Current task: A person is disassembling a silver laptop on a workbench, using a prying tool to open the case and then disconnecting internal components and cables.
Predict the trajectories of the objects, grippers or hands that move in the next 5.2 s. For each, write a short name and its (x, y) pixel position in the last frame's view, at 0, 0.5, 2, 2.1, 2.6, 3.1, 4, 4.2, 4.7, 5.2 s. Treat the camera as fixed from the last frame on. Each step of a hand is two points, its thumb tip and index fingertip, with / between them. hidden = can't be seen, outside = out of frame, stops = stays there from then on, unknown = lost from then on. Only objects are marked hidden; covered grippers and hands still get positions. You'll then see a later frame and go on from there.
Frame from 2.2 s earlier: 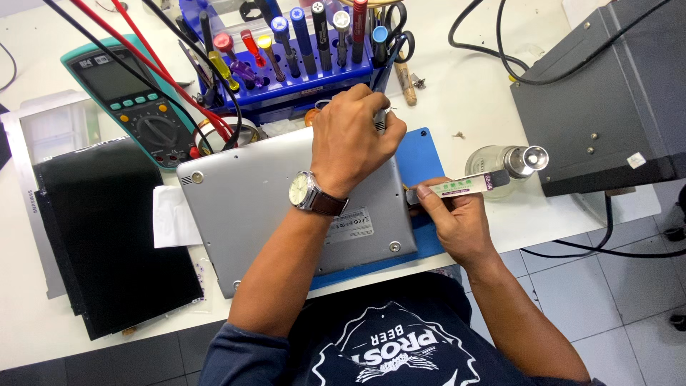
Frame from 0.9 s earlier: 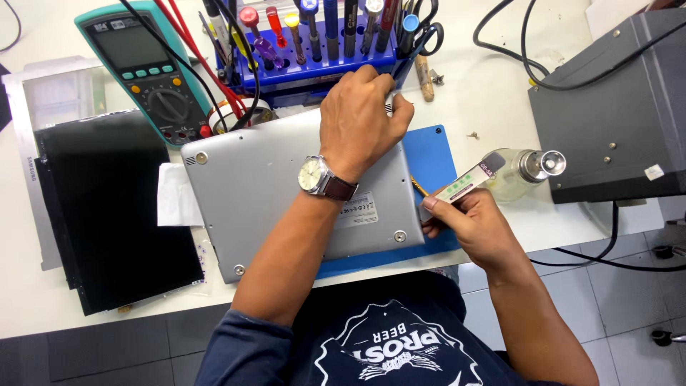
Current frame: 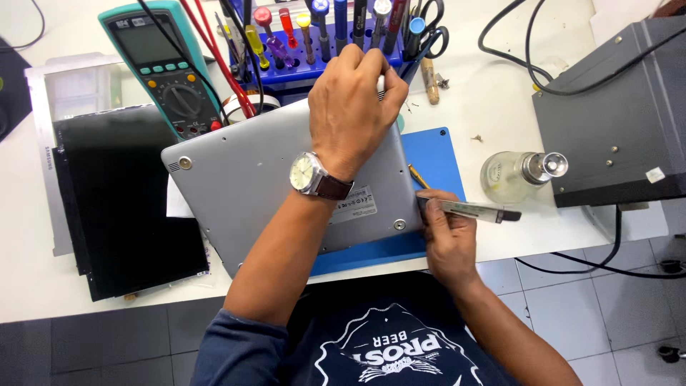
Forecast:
silver laptop: (292, 188) (303, 189) (337, 278) (338, 280) (341, 273) (339, 269) (335, 266) (336, 267) (335, 268) (331, 254)
flat metal prying tool: (469, 210) (456, 230) (350, 137) (354, 139) (375, 123) (443, 178) (426, 211) (424, 213) (431, 218) (435, 211)
left hand: (385, 71)/(375, 82) (398, 115)/(380, 91) (302, 180)/(285, 165) (335, 174)/(332, 160) (353, 174)/(344, 163) (393, 187)/(337, 171) (377, 177)/(334, 165) (377, 177)/(336, 167) (377, 174)/(335, 166) (358, 157)/(332, 146)
right hand: (431, 203)/(420, 197) (409, 209)/(416, 207) (332, 172)/(331, 166) (328, 167)/(325, 157) (349, 139)/(335, 148) (402, 188)/(400, 179) (401, 222)/(397, 222) (399, 226)/(396, 226) (398, 229)/(394, 229) (406, 219)/(401, 219)

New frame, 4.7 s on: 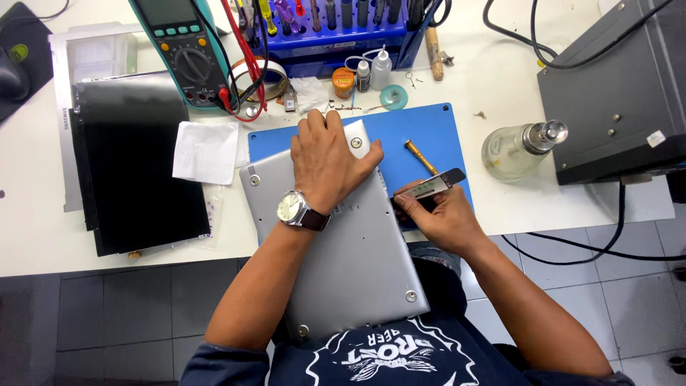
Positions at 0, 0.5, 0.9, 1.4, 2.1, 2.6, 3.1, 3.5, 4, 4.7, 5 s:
silver laptop: (334, 234) (331, 222) (330, 226) (319, 199) (330, 241) (340, 229) (338, 235) (338, 235) (340, 231) (341, 222) (340, 222)
flat metal prying tool: (431, 187) (435, 181) (449, 238) (432, 185) (388, 144) (402, 136) (388, 152) (365, 160) (374, 145) (456, 131) (458, 133)
left hand: (378, 142)/(338, 134) (361, 125)/(336, 115) (346, 120)/(327, 115) (299, 76)/(268, 100) (257, 147)/(230, 179) (263, 149)/(239, 167) (269, 165)/(250, 170) (285, 168)/(253, 162) (363, 175)/(348, 172) (395, 184)/(365, 161) (390, 185)/(362, 164)
right hand: (398, 197)/(394, 198) (406, 188)/(401, 189) (429, 238)/(421, 238) (415, 185)/(409, 178) (378, 154)/(392, 174) (386, 134)/(384, 135) (381, 153)/(373, 144) (361, 160)/(352, 153) (355, 142)/(349, 138) (427, 129)/(413, 139) (429, 130)/(418, 134)

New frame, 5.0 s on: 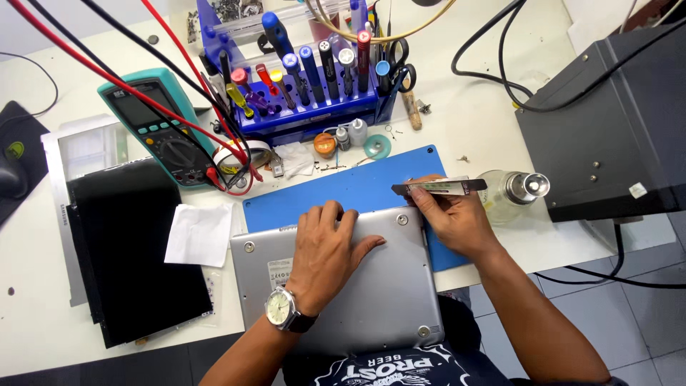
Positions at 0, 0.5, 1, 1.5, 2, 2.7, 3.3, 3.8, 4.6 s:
silver laptop: (337, 284) (333, 285) (332, 284) (331, 286) (331, 285) (336, 287) (330, 287) (319, 274) (326, 272)
flat metal prying tool: (439, 188) (420, 170) (417, 170) (402, 170) (404, 181) (402, 183) (403, 162) (389, 136) (441, 209)
left hand: (381, 240)/(352, 221) (380, 242)/(349, 225) (378, 241)/(348, 225) (378, 245)/(348, 229) (377, 246)/(348, 228) (411, 250)/(383, 215) (412, 233)/(374, 218) (398, 202)/(369, 197) (389, 192)/(361, 189)
right hand: (411, 188)/(402, 191) (403, 181)/(394, 187) (410, 188)/(397, 189) (399, 190)/(390, 199) (401, 198)/(393, 204) (401, 197)/(407, 207) (395, 178)/(395, 186) (374, 154)/(377, 166) (413, 218)/(413, 215)

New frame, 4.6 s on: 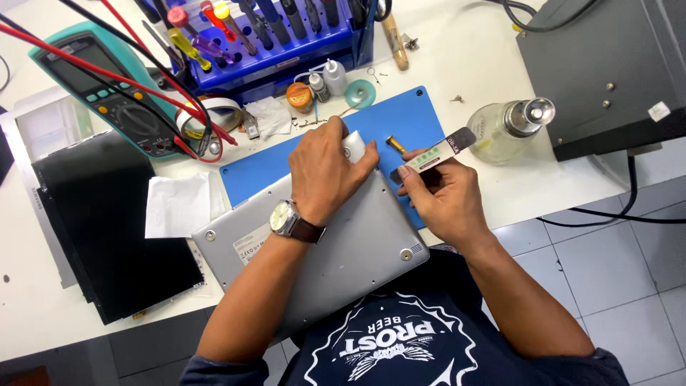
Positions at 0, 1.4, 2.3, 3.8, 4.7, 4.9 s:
silver laptop: (313, 234) (296, 229) (291, 236) (291, 239) (294, 244) (297, 242)
flat metal prying tool: (433, 157) (418, 170) (415, 166) (373, 210) (375, 210) (370, 220)
left hand: (374, 143)/(344, 142) (324, 116)/(294, 117) (382, 178)/(351, 156) (260, 220)/(220, 212) (272, 231)/(223, 213) (269, 228)/(224, 213)
right hand: (402, 169)/(403, 166) (399, 183)/(394, 185) (394, 181)/(392, 180) (365, 200)/(365, 193) (367, 203)/(355, 185) (365, 213)/(350, 197)

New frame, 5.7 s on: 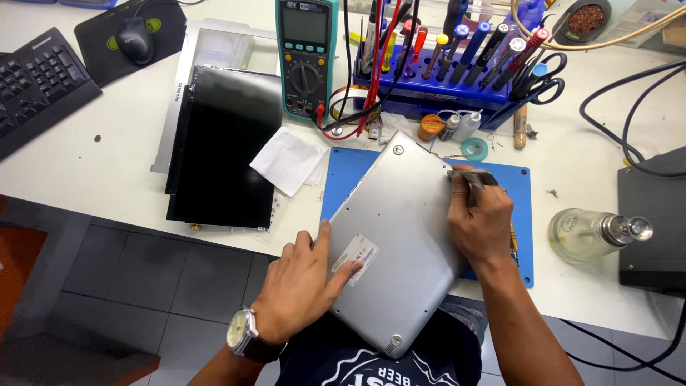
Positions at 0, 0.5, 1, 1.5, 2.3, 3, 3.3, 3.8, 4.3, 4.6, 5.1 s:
silver laptop: (399, 244) (393, 266) (390, 264) (377, 254) (415, 247) (401, 250) (402, 243) (405, 242) (403, 243) stops
flat metal prying tool: (474, 178) (428, 168) (491, 216) (494, 236) (457, 157) (420, 151) (434, 139) (426, 150) (428, 146) (429, 150) (421, 141)
left hand: (358, 262)/(325, 222) (359, 294)/(322, 291) (433, 205)/(422, 170) (412, 167)/(378, 158) (357, 172)/(333, 199) (328, 192)/(307, 222) (334, 195)/(312, 206) (349, 187)/(314, 180) (354, 177)/(322, 182) (353, 172)/(325, 177) (356, 170)/(328, 178)
right hand: (458, 178)/(452, 173) (416, 176)/(412, 172) (471, 212)/(466, 209) (476, 236)/(454, 235) (446, 166)/(445, 186) (412, 162)/(414, 173) (422, 148)/(423, 165) (416, 154)/(419, 171) (411, 154)/(416, 175) (416, 153)/(416, 175) (412, 150)/(408, 161)

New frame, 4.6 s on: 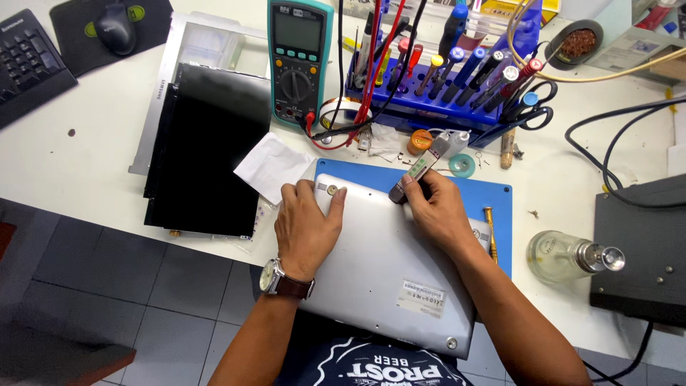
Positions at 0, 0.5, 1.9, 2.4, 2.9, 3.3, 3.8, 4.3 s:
silver laptop: (386, 266) (387, 267) (393, 271) (393, 270) (389, 259) (393, 253) (383, 257) (378, 251)
flat metal prying tool: (419, 168) (412, 158) (447, 171) (455, 185) (437, 180) (438, 152) (416, 150) (443, 153)
left hand: (342, 187)/(313, 188) (345, 186)/(316, 190) (345, 190)/(318, 191) (346, 188)/(317, 189) (345, 178)/(316, 178) (341, 172)/(313, 169) (326, 177)/(311, 180) (308, 172)/(311, 179)
right hand: (406, 171)/(405, 192) (402, 167)/(398, 177) (429, 193)/(423, 199) (448, 196)/(444, 201) (437, 190)/(442, 191) (441, 171)/(452, 175) (427, 177)/(430, 182) (447, 170)/(446, 180)

